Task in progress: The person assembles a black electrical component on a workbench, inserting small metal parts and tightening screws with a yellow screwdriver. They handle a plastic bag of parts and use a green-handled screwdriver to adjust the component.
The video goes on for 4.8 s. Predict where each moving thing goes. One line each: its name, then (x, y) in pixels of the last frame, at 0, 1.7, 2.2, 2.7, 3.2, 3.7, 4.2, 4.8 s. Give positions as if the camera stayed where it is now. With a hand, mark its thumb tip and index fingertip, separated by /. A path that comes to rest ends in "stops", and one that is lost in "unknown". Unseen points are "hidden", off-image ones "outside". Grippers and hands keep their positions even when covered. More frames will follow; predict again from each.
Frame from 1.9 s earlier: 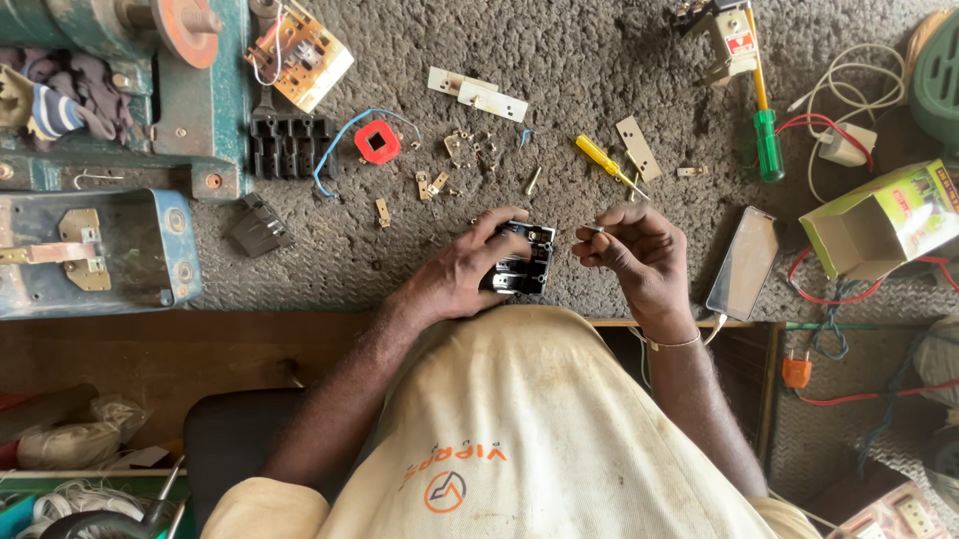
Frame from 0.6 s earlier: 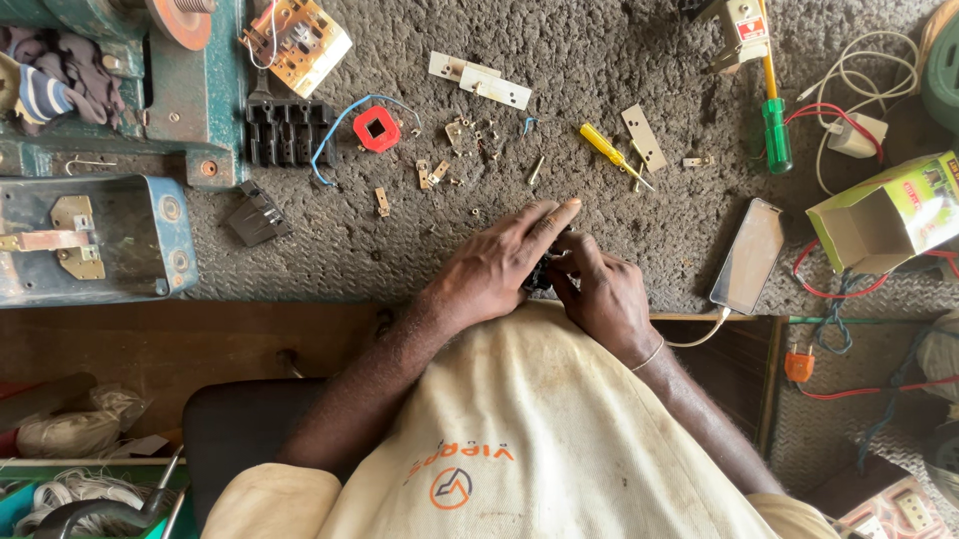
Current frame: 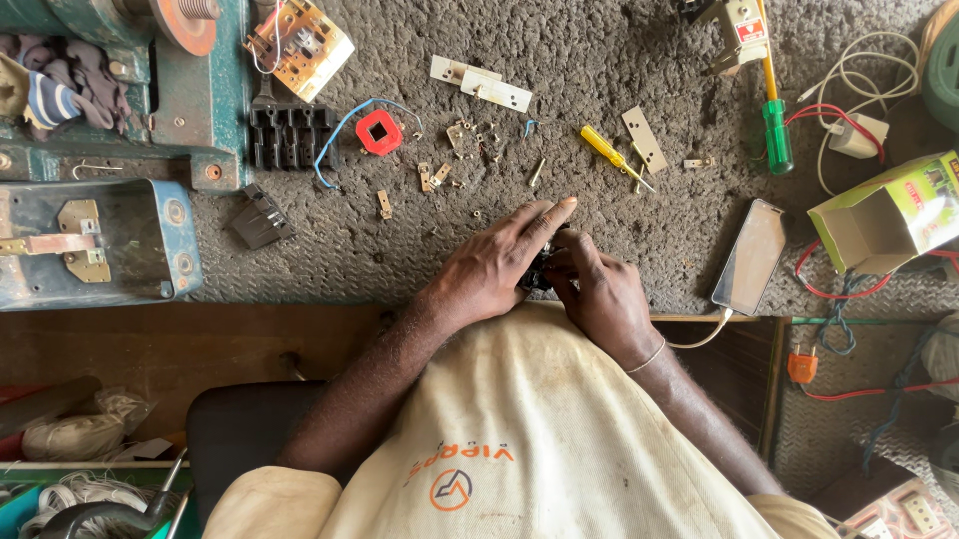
black plastic contactor housing: (536, 273) (571, 219) (594, 196) (589, 208) (775, 176) (587, 221) (384, 353) (542, 276)
left hand: (518, 266)/(567, 197) (581, 252)/(572, 180) unknown
right hand: (549, 272)/(556, 234) (582, 285)/(584, 258) (593, 245)/(598, 220) (593, 247)/(597, 232) (737, 230)/(818, 180) (599, 263)/(618, 203) (417, 392)/(405, 374) (532, 291)/(587, 272)

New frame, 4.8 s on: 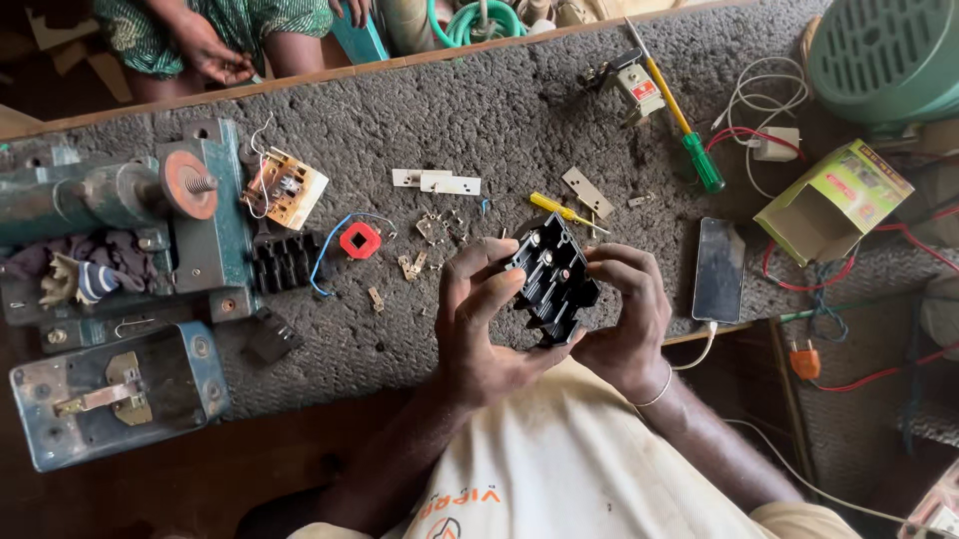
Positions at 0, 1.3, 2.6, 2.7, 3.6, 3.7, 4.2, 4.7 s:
black plastic contactor housing: (551, 279) (572, 296) (554, 268) (547, 273) (529, 259) (506, 248) (510, 275) (494, 250)
small metal contact piece: hidden hidden hidden hidden hidden (557, 281) (574, 250) (539, 265)
left hand: (579, 327)/(517, 273) (588, 329)/(584, 231) (571, 325)/(527, 264) (571, 325)/(526, 277) (553, 306)/(492, 236) (536, 287)/(466, 220) (537, 294)/(514, 257) (535, 275)/(526, 261)
right hand: (550, 301)/(591, 265) (583, 260)/(544, 260) (615, 250)/(548, 255) (614, 249)/(545, 262) (589, 246)/(535, 256) (602, 241)/(546, 245) (655, 238)/(581, 213) (568, 281)/(552, 242)

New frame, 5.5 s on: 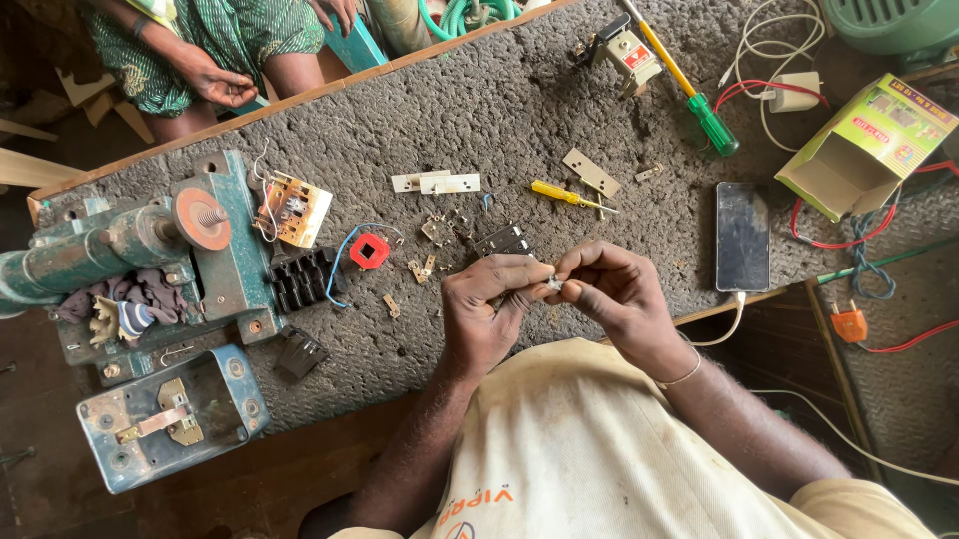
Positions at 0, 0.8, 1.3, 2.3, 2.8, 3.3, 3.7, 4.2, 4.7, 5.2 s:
black plastic contactor housing: (505, 247) (505, 247) (505, 247) (505, 247) (505, 247) (523, 260) (480, 260) (480, 266) (487, 278) (502, 272)
small metal contact piece: (553, 283) (556, 278) (555, 278) (532, 277) (553, 265) (571, 252) (558, 272) (541, 274) (541, 273) (559, 185)
left hand: (548, 284)/(549, 273) (551, 280)/(544, 267) (551, 280)/(544, 268) (526, 279)/(529, 273) (541, 276)/(538, 270) (554, 282)/(520, 209) (457, 284)/(468, 200) (457, 288)/(470, 207) (485, 290)/(488, 221) (498, 270)/(493, 232)
right hand: (569, 288)/(563, 280) (567, 279)/(563, 278) (567, 288)/(565, 279) (548, 286)/(541, 269) (561, 278)/(557, 255) (590, 253)/(584, 233) (566, 285)/(575, 247) (554, 285)/(566, 242) (557, 275)/(556, 271) (619, 84)/(612, 72)

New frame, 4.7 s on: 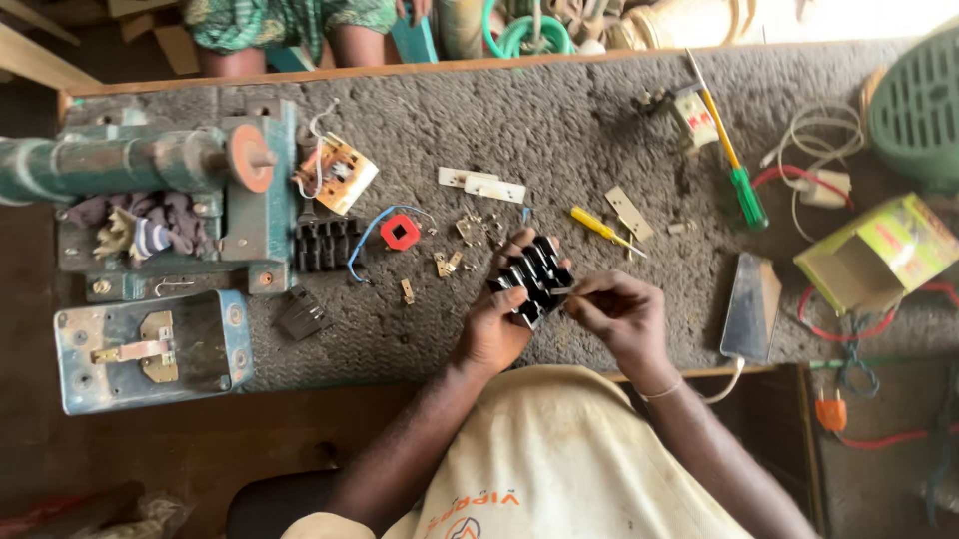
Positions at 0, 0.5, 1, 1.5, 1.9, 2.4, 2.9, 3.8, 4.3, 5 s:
black plastic contactor housing: (532, 280) (530, 280) (527, 280) (521, 280) (520, 279) (533, 268) (533, 268) (533, 268) (533, 268) (520, 246)
small metal contact piece: (562, 292) (592, 213) (618, 144) hidden hidden hidden hidden hidden hidden hidden
relay block with red and white label: (688, 115) (688, 115) (688, 115) (703, 103) (694, 131) (677, 166) (651, 180) (665, 183) (688, 165) (657, 127)
small yellow screwdriver: (602, 229) (602, 229) (602, 229) (602, 229) (602, 229) (602, 229) (609, 224) (619, 216) (613, 202) (613, 202)
left hand: (518, 294)/(528, 231) (523, 280)/(521, 244) (514, 276)/(511, 247) (507, 277)/(505, 248) (511, 276)/(507, 246) (547, 219)/(546, 181) (603, 148)/(608, 146) (616, 156)/(624, 156) (564, 228)/(558, 198) (518, 284)/(495, 222)
right hand: (577, 297)/(578, 292) (668, 134)/(663, 122) (629, 150)/(623, 133) (699, 109)/(713, 81) (676, 146)/(703, 115) (651, 187)/(684, 150) (634, 201)/(655, 163) (648, 204)/(661, 165) (683, 185)/(705, 151) (654, 143)/(694, 108)

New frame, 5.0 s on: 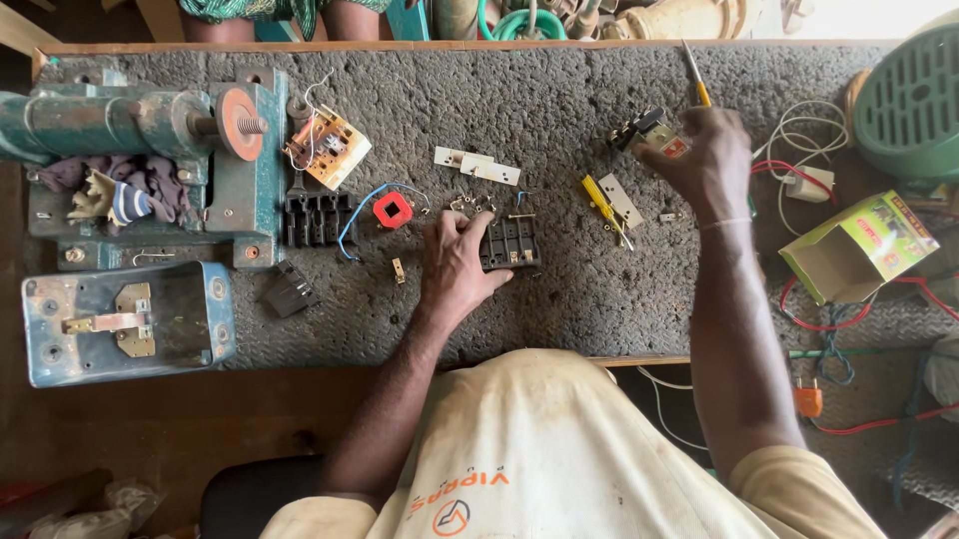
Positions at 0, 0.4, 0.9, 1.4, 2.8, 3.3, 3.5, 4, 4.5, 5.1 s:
black plastic contactor housing: (509, 243) (515, 248) (533, 246) (498, 279) (542, 231) (544, 239) (544, 238) (540, 238) (543, 240) (521, 238)
small metal contact piece: hidden hidden hidden (540, 248) hidden hidden hidden hidden hidden (571, 268)
left hand: (504, 281)/(486, 217) (508, 278)/(501, 212) (540, 284)/(522, 200) (457, 279)/(498, 193) (526, 265)/(505, 244) (541, 273)/(518, 253) (540, 273)/(518, 253) (533, 274)/(511, 254) (531, 277)/(512, 254) (506, 260)/(485, 249)
right hand: (645, 152)/(685, 121) (613, 218)/(614, 210) (581, 226)/(581, 222) (556, 268)/(558, 251) (552, 266)/(558, 251) (555, 260)/(574, 231) (553, 260)/(576, 228) (550, 260)/(568, 225) (548, 262)/(577, 221) (575, 272)/(572, 259)

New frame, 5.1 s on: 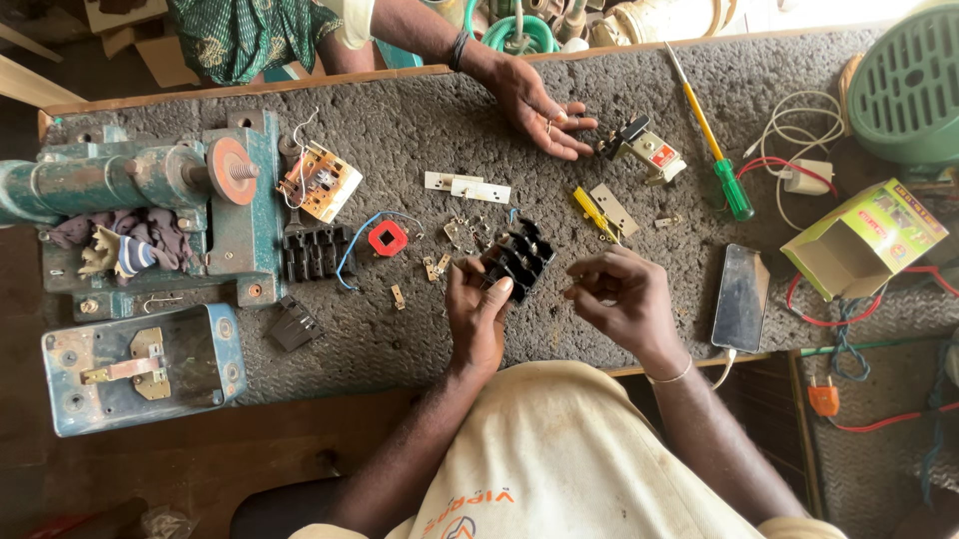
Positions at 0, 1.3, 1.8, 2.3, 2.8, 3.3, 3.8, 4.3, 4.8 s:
black plastic contactor housing: (518, 260) (513, 262) (514, 262) (514, 260) (517, 264) (525, 343) (476, 349) (447, 338) (460, 326)
small metal contact piece: (571, 286) (579, 265) (578, 272) (581, 272) (577, 273) hidden hidden hidden hidden
left hand: (505, 284)/(484, 274) (481, 286)/(472, 261) (481, 285)/(472, 262) (484, 283)/(472, 264) (487, 278)/(476, 263) (519, 323)/(513, 309) (479, 354)/(474, 332) (444, 330)/(439, 320) (457, 316)/(451, 306)
right hand: (575, 290)/(571, 277) (587, 281)/(592, 265) (584, 285)/(587, 268) (585, 280)/(590, 266) (595, 265)/(591, 263) (564, 289)/(564, 278) (567, 280)/(580, 276) (559, 254)/(565, 249) (554, 247)/(556, 231)

